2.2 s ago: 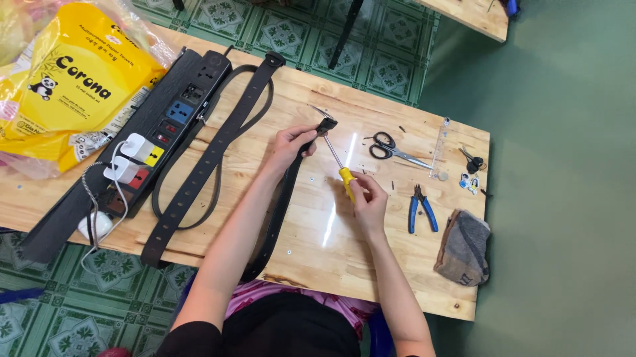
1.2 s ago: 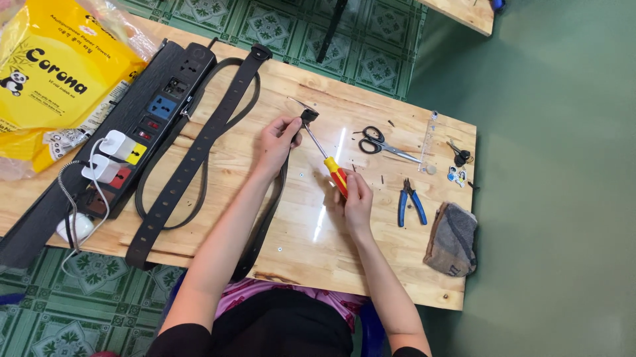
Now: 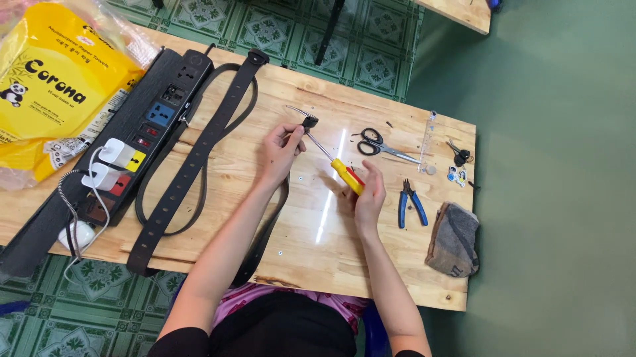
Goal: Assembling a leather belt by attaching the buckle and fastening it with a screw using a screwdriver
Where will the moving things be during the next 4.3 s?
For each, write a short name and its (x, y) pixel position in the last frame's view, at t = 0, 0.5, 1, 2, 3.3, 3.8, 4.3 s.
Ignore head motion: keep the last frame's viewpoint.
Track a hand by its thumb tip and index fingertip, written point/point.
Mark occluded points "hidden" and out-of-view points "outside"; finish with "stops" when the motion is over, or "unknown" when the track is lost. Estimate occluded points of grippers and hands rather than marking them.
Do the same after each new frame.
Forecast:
right hand: (373, 173)/(363, 162) (367, 172)/(373, 160) (379, 170)/(370, 163) (357, 172)/(378, 160) (361, 172)/(367, 161) (368, 175)/(382, 158) (359, 173)/(374, 164)

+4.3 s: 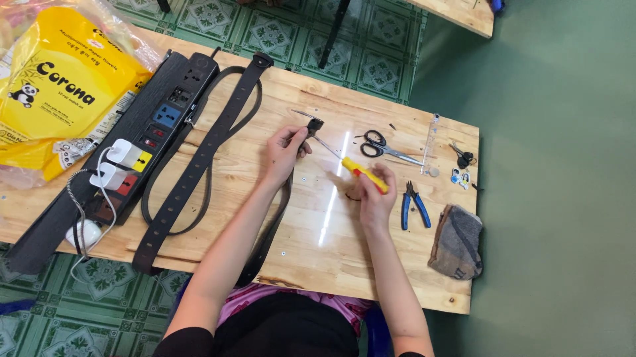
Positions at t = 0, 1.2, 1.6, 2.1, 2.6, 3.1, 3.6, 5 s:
black leather belt with buckle: (284, 200) (286, 198) (284, 195) (283, 199) (282, 202) (279, 211) (291, 220) (287, 219)
yellow and red screwdriver: (347, 163) (346, 162) (364, 159) (385, 166) (392, 170) (398, 176) stops
left hand: (304, 130)/(308, 132) (312, 134)/(308, 132) (300, 127)/(300, 127) (305, 130)/(304, 130) (310, 132)/(307, 132) (320, 143)/(317, 142) (331, 158)/(330, 152) (333, 159)/(337, 156)
right hand: (362, 174)/(377, 165) (370, 168)/(364, 165) (388, 173)/(379, 164) (379, 170)/(391, 163) (384, 176)/(396, 165) (343, 181)/(345, 166) (329, 164)/(330, 153) (338, 160)/(341, 161)

